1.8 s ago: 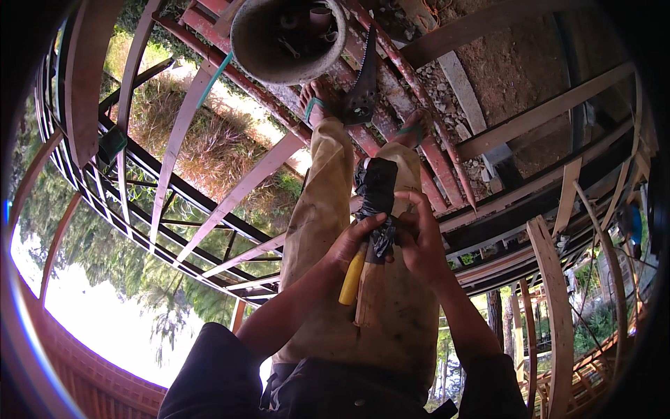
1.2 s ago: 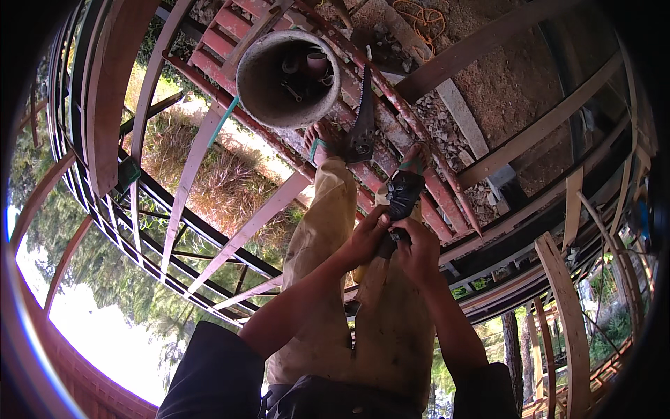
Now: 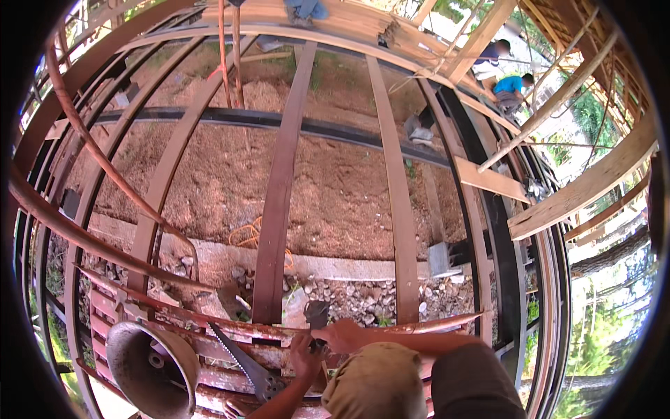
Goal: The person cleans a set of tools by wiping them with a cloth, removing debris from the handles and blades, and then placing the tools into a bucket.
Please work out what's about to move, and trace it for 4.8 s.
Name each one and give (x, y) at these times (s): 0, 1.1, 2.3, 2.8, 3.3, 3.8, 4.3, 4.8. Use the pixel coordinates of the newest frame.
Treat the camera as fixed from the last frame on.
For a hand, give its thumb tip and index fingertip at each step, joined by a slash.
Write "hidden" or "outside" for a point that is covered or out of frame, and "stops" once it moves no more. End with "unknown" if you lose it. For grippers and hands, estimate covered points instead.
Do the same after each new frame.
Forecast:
bundle of hand tools wrapped in black plastic: (317, 341) (306, 337) (311, 341) (313, 332) (308, 326) (308, 330) (319, 338) (320, 339)
left hand: (312, 344)/(307, 340) (303, 324)/(307, 319) (314, 333)/(317, 326) (315, 330)/(314, 328) (314, 331)/(311, 325) (311, 333)/(311, 325) (319, 334)/(318, 327) (322, 341)/(318, 330)
right hand: (321, 342)/(312, 333) (317, 341)/(313, 324) (328, 336)/(319, 334) (316, 325)/(314, 320) (313, 312)/(316, 306) (314, 327)/(312, 324) (327, 332)/(324, 328) (329, 329)/(329, 332)

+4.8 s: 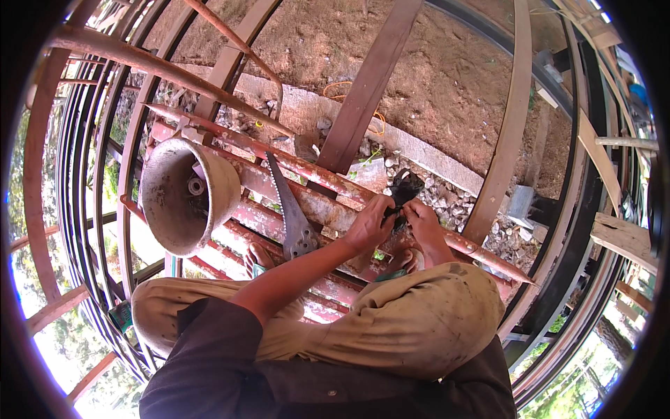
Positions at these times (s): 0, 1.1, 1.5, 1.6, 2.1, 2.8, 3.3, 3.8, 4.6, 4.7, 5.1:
bundle of hand tools wrapped in black plastic: (389, 216) (389, 219) (390, 219) (393, 219) (386, 219) (397, 216) (387, 213) (391, 211) (399, 218) (399, 219) (404, 217)
left hand: (391, 219)/(394, 204) (389, 194)/(389, 201) (387, 183)/(391, 193) (382, 181)/(387, 191) (394, 193)/(394, 196) (395, 213)/(399, 209) (394, 209)/(396, 204) (392, 209)/(396, 203) (403, 220)/(405, 209) stops
right hand: (404, 209)/(403, 213) (411, 226)/(410, 217) (407, 221)/(408, 221) (406, 222)/(407, 221) (404, 226)/(409, 216) (401, 221)/(405, 213) (400, 221)/(400, 213) (400, 220)/(402, 212) (413, 210)/(414, 208) (412, 216)/(411, 211) (417, 218)/(416, 213)

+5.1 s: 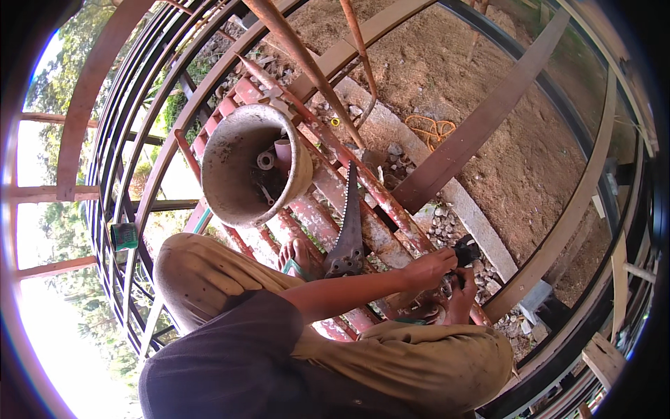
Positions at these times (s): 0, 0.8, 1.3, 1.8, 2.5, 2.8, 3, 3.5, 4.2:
bundle of hand tools wrapped in black plastic: (444, 273) (438, 277) (438, 274) (439, 278) (445, 275) (438, 268) (417, 264) (403, 263) (374, 261)
pink sandpaper roll: (283, 153) (283, 153) (283, 153) (283, 153) (283, 153) (283, 153) (282, 154) (249, 154) (232, 144)
left hand: (443, 273)/(452, 266) (446, 278)/(447, 272) (445, 285)/(446, 279) (434, 257)/(430, 250) (369, 196)/(369, 188) (276, 148)/(271, 137) (291, 161)/(279, 142) (250, 147)/(246, 137) (228, 140)/(240, 128)
right hand: (453, 279)/(454, 273) (450, 281)/(448, 278) (452, 281)/(452, 279) (456, 270)/(466, 270) (453, 259)/(463, 263) (445, 252)/(454, 251) (425, 247)/(429, 241) (416, 239)/(427, 245) (244, 156)/(239, 118)

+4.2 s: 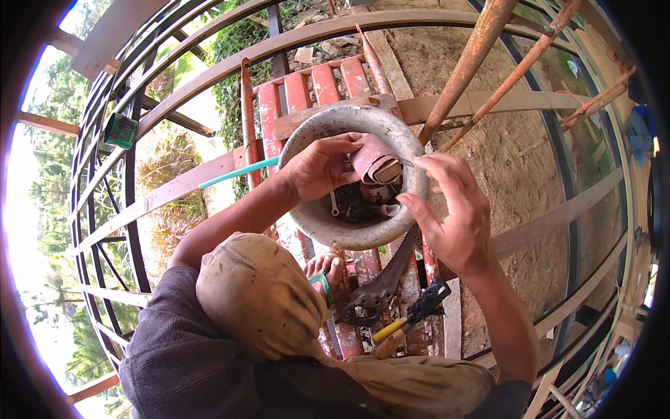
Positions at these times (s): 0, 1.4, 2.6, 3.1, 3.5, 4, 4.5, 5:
pink sandpaper roll: (375, 160) (365, 174) stops
thin pointed tool with wooden handle: hidden hidden (359, 137) (342, 124) (345, 129) (360, 133) (361, 122) (350, 137)
left hand: (356, 142)/(370, 135) (377, 154)/(362, 128) (359, 136)/(362, 122) (351, 137)/(344, 110) (349, 143)/(336, 131) (354, 144)/(347, 135) (359, 130)/(351, 121) (351, 146)/(340, 143)
right hand: (404, 198)/(423, 156) (444, 139)/(449, 124) (484, 178)/(482, 163) (476, 178)/(475, 163) (474, 180)/(473, 165) (470, 181)/(470, 167) (471, 181)/(470, 167) (466, 183)/(464, 170)

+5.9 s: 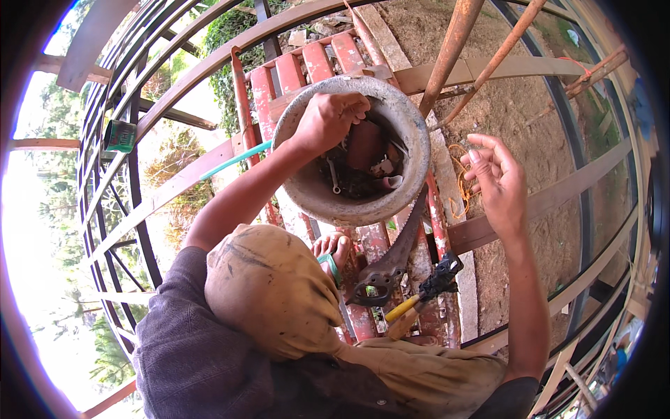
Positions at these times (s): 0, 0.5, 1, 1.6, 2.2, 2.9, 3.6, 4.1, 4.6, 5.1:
bundle of hand tools wrapped in black plastic: (423, 295) (423, 295) (423, 295) (423, 295) (426, 286) (469, 306) (472, 317) (473, 306) (488, 292) (492, 283)
thin pointed tool with wooden handle: (351, 111) (359, 122) (352, 138) stops
left hand: (361, 109)/(363, 108) (334, 75)/(344, 79) (348, 73)/(350, 82) (507, 174)/(502, 162) (426, 294)/(425, 270) (459, 326)/(454, 300) (464, 336)/(471, 313) (464, 320)/(463, 309) (484, 304)/(475, 297) (489, 295)/(480, 286)
right hand: (472, 153)/(469, 140) (463, 152)/(461, 139) (457, 152)/(455, 140) (538, 210)/(535, 200) (476, 302)/(466, 300) (476, 297)/(474, 290) (463, 315)/(463, 313) (474, 317)/(475, 307) (494, 338)/(491, 329) (483, 333)/(483, 333)

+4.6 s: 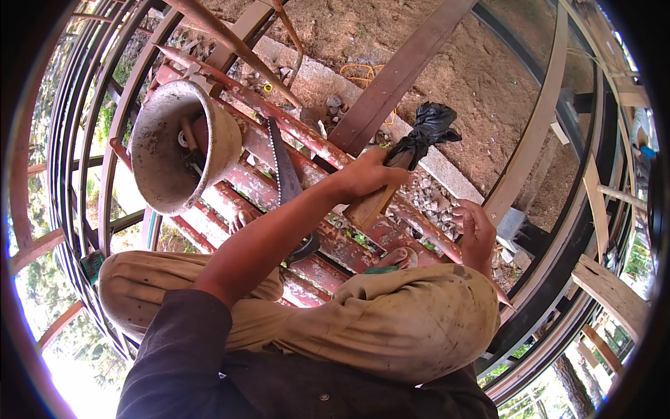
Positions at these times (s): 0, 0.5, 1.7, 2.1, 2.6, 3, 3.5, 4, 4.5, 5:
bundle of hand tools wrapped in black plastic: (400, 163) (396, 151) (437, 217) (403, 185) (408, 191) (408, 184) (388, 177) (393, 186) (378, 197) (376, 206)
left hand: (409, 180)/(399, 179) (405, 165)/(396, 164) (412, 237)/(427, 211) (405, 205)/(400, 184) (413, 210)/(405, 188) (416, 198)/(417, 191) (397, 156)/(401, 177) (406, 168)/(402, 189) (388, 182)/(378, 191) (388, 202)/(381, 189)
right hand: (466, 209)/(460, 202) (448, 212)/(447, 211) (441, 192)/(443, 204) (412, 199)/(409, 208) (401, 174)/(412, 168) (436, 174)/(432, 179) (429, 173)/(430, 160) (415, 191)/(416, 184) (386, 193)/(394, 202) (386, 206)/(391, 208)

